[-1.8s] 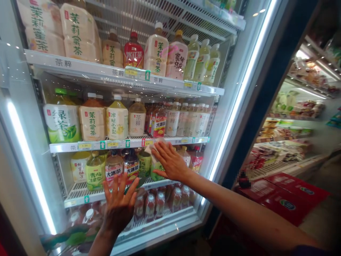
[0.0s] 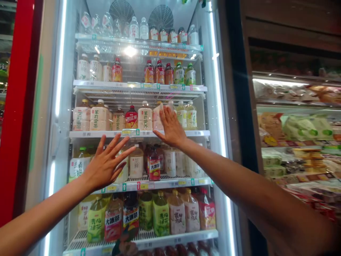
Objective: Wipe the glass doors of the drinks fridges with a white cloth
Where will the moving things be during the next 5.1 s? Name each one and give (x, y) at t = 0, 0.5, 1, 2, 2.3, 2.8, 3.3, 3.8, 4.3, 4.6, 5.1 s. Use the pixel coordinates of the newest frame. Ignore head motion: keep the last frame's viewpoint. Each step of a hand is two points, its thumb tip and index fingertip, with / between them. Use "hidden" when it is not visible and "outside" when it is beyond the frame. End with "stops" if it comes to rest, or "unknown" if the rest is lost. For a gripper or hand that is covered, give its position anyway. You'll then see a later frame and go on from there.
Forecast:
white cloth: (168, 112) (184, 119) (147, 151) (134, 174) (134, 189) (133, 193) (142, 190) (137, 173) (138, 174) (141, 213) (143, 216)
left hand: (126, 163)/(136, 148) (140, 141)/(145, 127) (130, 157)/(134, 142) (120, 187)/(120, 173) (119, 189)/(119, 175) stops
right hand: (150, 133)/(157, 110) (168, 136)/(181, 116) (140, 167)/(147, 143) (124, 190)/(130, 171) (124, 198)/(130, 180) (121, 208)/(128, 186) (128, 211)/(138, 188) (124, 192)/(134, 172) (126, 194)/(134, 174) (131, 227)/(136, 206) (134, 230)/(139, 209)

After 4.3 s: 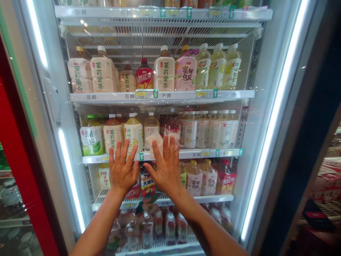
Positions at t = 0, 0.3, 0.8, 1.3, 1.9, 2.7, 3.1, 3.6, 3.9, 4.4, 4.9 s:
white cloth: (159, 144) (162, 182) (165, 186) (161, 174) (159, 152) (164, 189) (163, 161) (157, 154) (181, 148) (161, 156) (162, 150)
right hand: (145, 165)/(156, 144) (152, 193)/(158, 176) (155, 196)/(162, 179) (150, 189)/(158, 171) (147, 170)/(157, 151) (158, 200)/(161, 182) (150, 185)/(160, 160) (146, 178)/(155, 152) (166, 167)/(177, 146) (150, 177)/(156, 153) (151, 179)/(160, 158)

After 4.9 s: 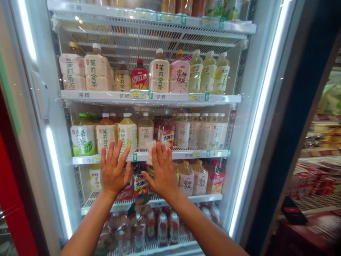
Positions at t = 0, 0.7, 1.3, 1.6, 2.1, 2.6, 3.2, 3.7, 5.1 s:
white cloth: (157, 151) (153, 162) (154, 184) (151, 142) (157, 144) (199, 145) (192, 175) (191, 175) (186, 177)
left hand: (130, 162)/(131, 148) (130, 162)/(131, 147) (130, 162)/(131, 147) (130, 163)/(131, 148) (130, 163)/(131, 148) (135, 167)/(145, 155) (170, 176)/(185, 164) stops
right hand: (145, 180)/(154, 159) (140, 183)/(149, 162) (142, 198)/(150, 178) (134, 164)/(148, 141) (139, 165)/(154, 144) (174, 161)/(192, 144) (181, 189)/(195, 170) (178, 190)/(191, 172) (172, 191)/(187, 172)

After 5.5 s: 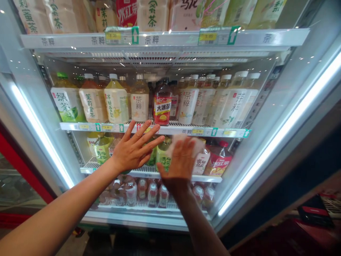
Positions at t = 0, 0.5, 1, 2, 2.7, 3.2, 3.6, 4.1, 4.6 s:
white cloth: (184, 146) (196, 145) (187, 146) (180, 150) (178, 159) (178, 159) (166, 157) (157, 148) (125, 132)
left hand: (150, 151)/(164, 136) (150, 151)/(164, 137) (150, 150)/(164, 136) (149, 151)/(164, 137) (149, 156)/(161, 142) (141, 179)/(150, 169) (142, 180)/(149, 170) (139, 180)/(147, 169) (102, 182)/(107, 169)
right hand: (161, 160)/(183, 142) (168, 157)/(196, 141) (162, 160)/(185, 143) (160, 165)/(179, 147) (159, 171)/(173, 156) (155, 173)/(168, 158) (149, 169)/(161, 154) (142, 163)/(154, 147) (118, 160)/(114, 136)

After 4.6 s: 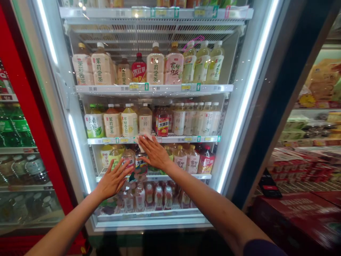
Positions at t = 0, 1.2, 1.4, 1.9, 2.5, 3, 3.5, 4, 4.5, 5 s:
white cloth: (144, 142) (133, 150) (135, 126) (121, 99) (112, 72) (171, 62) (189, 78) (176, 90) (136, 99) (114, 118)
left hand: (128, 180)/(133, 168) (121, 153)/(122, 138) (116, 145)/(119, 130) (106, 124)/(107, 107) (93, 124)/(92, 107) (111, 120)/(114, 102) (132, 122)/(137, 106) (134, 114)/(142, 99) (121, 114)/(124, 97) (100, 122)/(100, 105)
right hand: (140, 161)/(138, 144) (132, 169)/(125, 151) (136, 147)/(128, 129) (125, 126)/(115, 103) (107, 106)/(104, 74) (148, 84)/(162, 49) (168, 98)/(187, 69) (166, 114)/(176, 82) (139, 125)/(134, 94) (121, 143)/(105, 119)

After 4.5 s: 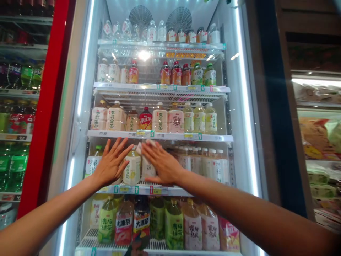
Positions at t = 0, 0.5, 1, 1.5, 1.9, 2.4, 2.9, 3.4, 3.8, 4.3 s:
white cloth: (144, 148) (120, 165) (125, 148) (140, 139) (132, 145) (137, 151) (150, 175) (149, 197) (143, 154) (144, 164)
left hand: (127, 160)/(133, 146) (104, 169)/(109, 153) (123, 170)/(124, 148) (147, 153)/(152, 138) (148, 170)/(147, 147) (154, 178)/(150, 152) (158, 210)/(159, 177) (156, 234)/(161, 198) (158, 185)/(154, 157) (159, 200)/(155, 168)
right hand: (145, 175)/(143, 143) (122, 196)/(110, 166) (124, 168)/(120, 146) (168, 172)/(166, 151) (167, 177)/(168, 155) (166, 179)/(169, 155) (166, 191)/(171, 169) stops

